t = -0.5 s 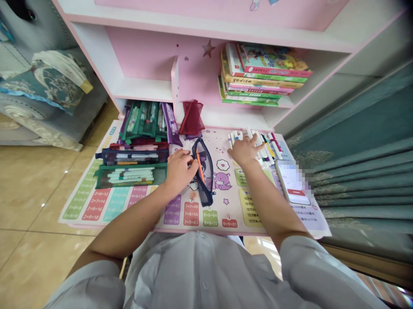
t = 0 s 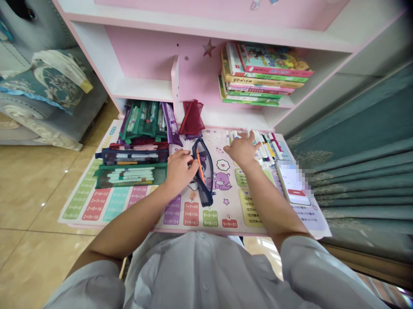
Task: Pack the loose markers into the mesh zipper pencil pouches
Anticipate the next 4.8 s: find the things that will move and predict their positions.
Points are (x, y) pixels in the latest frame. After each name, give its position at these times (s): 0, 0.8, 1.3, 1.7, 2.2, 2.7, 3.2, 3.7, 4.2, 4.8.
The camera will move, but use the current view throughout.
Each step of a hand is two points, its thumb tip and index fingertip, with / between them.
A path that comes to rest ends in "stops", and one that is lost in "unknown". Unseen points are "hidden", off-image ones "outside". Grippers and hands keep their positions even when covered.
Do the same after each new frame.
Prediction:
white marker: (230, 142) (208, 158) (202, 162) (202, 164) (202, 164) (202, 164) (202, 164) (202, 164) (202, 164) hidden
white marker with blue band: hidden hidden (231, 147) (231, 147) (231, 147) (231, 147) (228, 143) (217, 146) (207, 155) (201, 163)
right hand: (227, 148)/(231, 146) (208, 163)/(212, 167) (202, 168)/(205, 171) (201, 168)/(203, 170) (222, 149)/(224, 148) (230, 149)/(236, 146) (226, 149)/(232, 147) (219, 155)/(222, 159) (208, 166)/(213, 172) (200, 168)/(204, 171)

